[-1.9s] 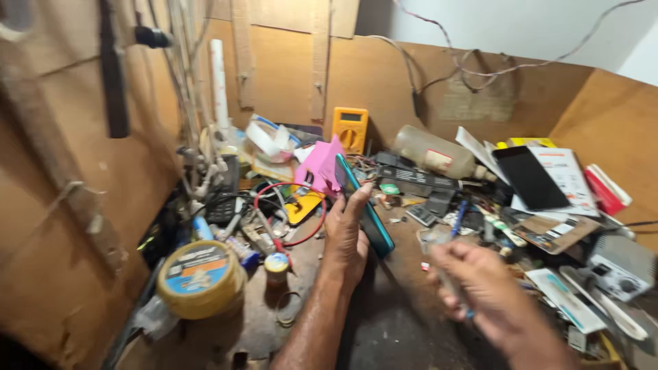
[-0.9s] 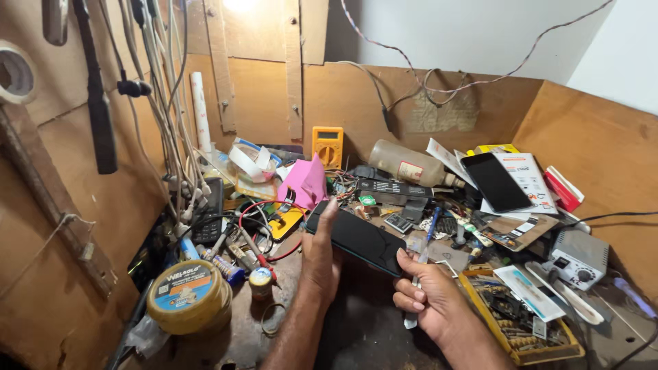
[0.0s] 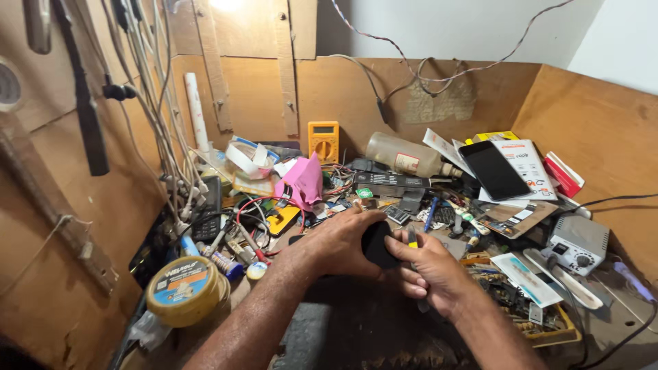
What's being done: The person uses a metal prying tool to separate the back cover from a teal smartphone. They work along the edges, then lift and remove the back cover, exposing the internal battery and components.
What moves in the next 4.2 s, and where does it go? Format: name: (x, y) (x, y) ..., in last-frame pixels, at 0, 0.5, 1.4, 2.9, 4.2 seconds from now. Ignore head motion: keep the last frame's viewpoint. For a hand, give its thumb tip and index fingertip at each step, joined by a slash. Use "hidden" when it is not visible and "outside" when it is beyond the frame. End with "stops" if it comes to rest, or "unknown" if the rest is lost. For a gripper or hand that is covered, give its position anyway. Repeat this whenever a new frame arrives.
teal smartphone: (358, 244) (328, 226) (329, 235) (343, 227) (344, 221)
metal prying blade with blue and yellow handle: (415, 262) (398, 242) (380, 242) (404, 245) (409, 254)
left hand: (376, 278)/(382, 214) (359, 222)/(329, 182) (359, 229)/(332, 187) (370, 234)/(346, 184) (368, 236)/(359, 183)
right hand: (394, 237)/(399, 242) (392, 216)/(371, 232) (373, 213)/(374, 212) (386, 215)/(383, 219) (392, 226)/(389, 225)

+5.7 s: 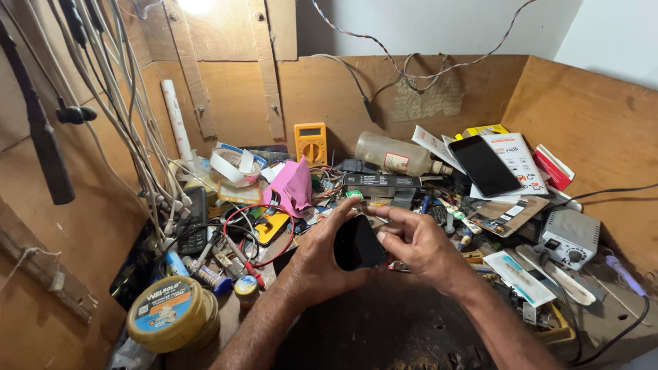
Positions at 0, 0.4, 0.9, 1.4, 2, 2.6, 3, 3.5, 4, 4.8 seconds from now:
teal smartphone: (344, 250) (343, 254) (347, 258) (352, 238) (359, 241) (359, 253) (355, 247) stops
left hand: (372, 274)/(355, 195) (370, 283)/(359, 203) (342, 235)/(314, 209) (305, 205)/(318, 209) (321, 210)/(316, 215) (324, 209)/(321, 217) (314, 208)/(314, 215) stops
right hand: (376, 236)/(363, 210) (374, 243)/(362, 213) (394, 251)/(390, 223) (398, 248)/(402, 212) (403, 247)/(405, 221) (408, 247)/(397, 230) (401, 255)/(399, 226) (400, 252)/(401, 221) (399, 246)/(396, 223) (403, 241)/(393, 228)

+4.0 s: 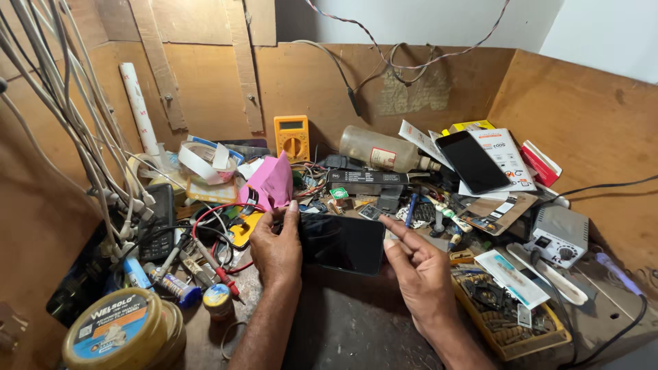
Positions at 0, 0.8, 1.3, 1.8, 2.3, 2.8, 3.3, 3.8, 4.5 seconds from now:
teal smartphone: (338, 243) (339, 245) (345, 246) (342, 261) (316, 256) (312, 257) (311, 244) stops
metal prying blade with blue and yellow handle: hidden hidden hidden (400, 245) (426, 260) (418, 255) (411, 217) (379, 232) (374, 239)
left hand: (294, 204)/(287, 212) (296, 205)/(293, 210) (319, 215)/(295, 203) (378, 300)/(364, 228) (357, 283)/(333, 217) (354, 283)/(334, 216) (347, 264)/(324, 206) stops
right hand: (386, 243)/(382, 219) (390, 239)/(379, 224) (387, 246)/(381, 221) (382, 254)/(376, 235) (426, 244)/(429, 243) (405, 256)/(426, 250) (397, 213)/(402, 206) (360, 224)/(358, 214) (358, 232)/(360, 224)

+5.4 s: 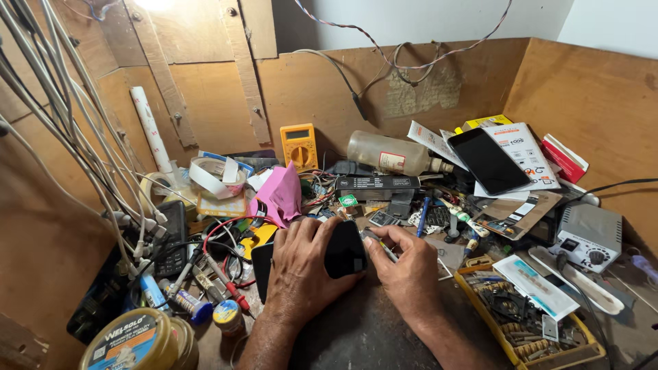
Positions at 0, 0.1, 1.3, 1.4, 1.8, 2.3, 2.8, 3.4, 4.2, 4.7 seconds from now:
teal smartphone: (314, 259) (313, 259) (320, 259) (322, 258) (317, 254) (336, 248) (318, 265) (273, 252) (299, 246) (297, 249)
metal prying blade with blue and yellow handle: (385, 248) (385, 248) (400, 239) (400, 236) (383, 236) (386, 228) hidden hidden hidden (383, 235)
left hand: (358, 277)/(338, 217) (357, 276)/(337, 218) (359, 273)/(338, 216) (360, 267)/(333, 212) (360, 265)/(321, 211) (304, 240)/(290, 227) (305, 223)/(327, 268) (267, 212)/(277, 232) (289, 213)/(298, 234) (277, 216)/(310, 235)
right hand: (366, 240)/(369, 231) (367, 242)/(369, 234) (384, 228)/(385, 222) (386, 229)/(387, 225) (343, 251)/(349, 238) (365, 237)/(358, 226) (358, 293)/(331, 257) (346, 264)/(348, 259) (368, 246)/(380, 244) (365, 230)/(390, 244)

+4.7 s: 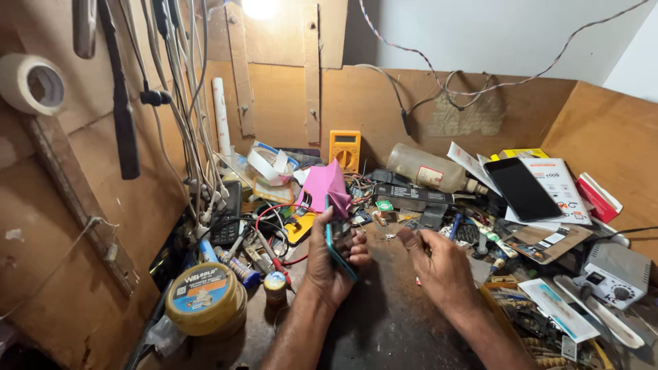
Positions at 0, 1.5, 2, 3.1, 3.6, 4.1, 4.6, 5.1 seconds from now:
teal smartphone: (337, 241) (335, 233) (333, 234) (333, 234) (335, 231) (339, 231) (337, 220) (345, 226)
metal prying blade with blue and yellow handle: (417, 241) (377, 268) (375, 270) (374, 274) (367, 278) (395, 255) (408, 257) (408, 261)
left hand: (324, 208)/(350, 230) (315, 208)/(353, 219) (314, 207)/(351, 218) (313, 206)/(354, 221) (317, 206)/(357, 228) (314, 212)/(361, 216) (335, 220)/(346, 222) (347, 217)/(355, 213)
right hand: (401, 233)/(421, 251) (355, 267)/(351, 253) (354, 268)/(349, 254) (354, 271)/(350, 257) (348, 274)/(345, 261) (382, 247)/(385, 239) (398, 237)/(398, 241) (378, 251)/(387, 246)

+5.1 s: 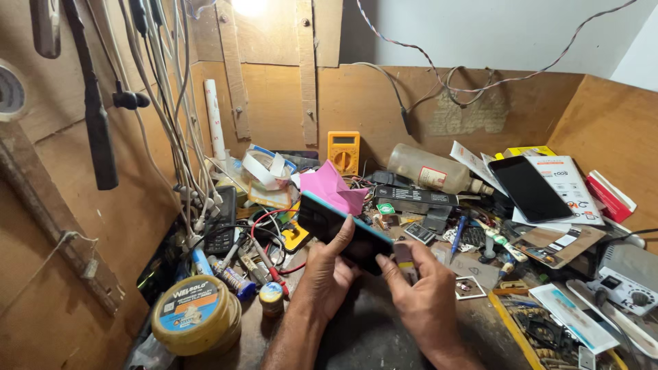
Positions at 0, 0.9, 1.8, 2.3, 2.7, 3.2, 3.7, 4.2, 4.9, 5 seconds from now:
teal smartphone: (345, 232) (326, 231) (324, 231) (324, 230) (325, 227) (327, 226) (327, 225) (328, 222) (325, 230) (321, 231)
metal prying blade with blue and yellow handle: (413, 269) (403, 263) (403, 273) (403, 271) (402, 271) (398, 264) (400, 266) (400, 264) (384, 259) (380, 259)
left hand: (348, 224)/(356, 219) (348, 221)/(331, 207) (349, 220)/(329, 209) (353, 223)/(324, 210) (358, 224)/(320, 212) (362, 225)/(321, 217) (360, 223)/(323, 220) (365, 223)/(318, 217) (331, 207)/(312, 214) (323, 203)/(282, 208)
right hand: (381, 259)/(390, 253) (389, 255)/(391, 250) (382, 260)/(383, 248) (384, 263)/(382, 252) (387, 264)/(384, 251) (386, 268)/(385, 253) (387, 258)/(385, 249) (386, 255)/(386, 250) (383, 272)/(380, 254) (381, 274)/(377, 253)

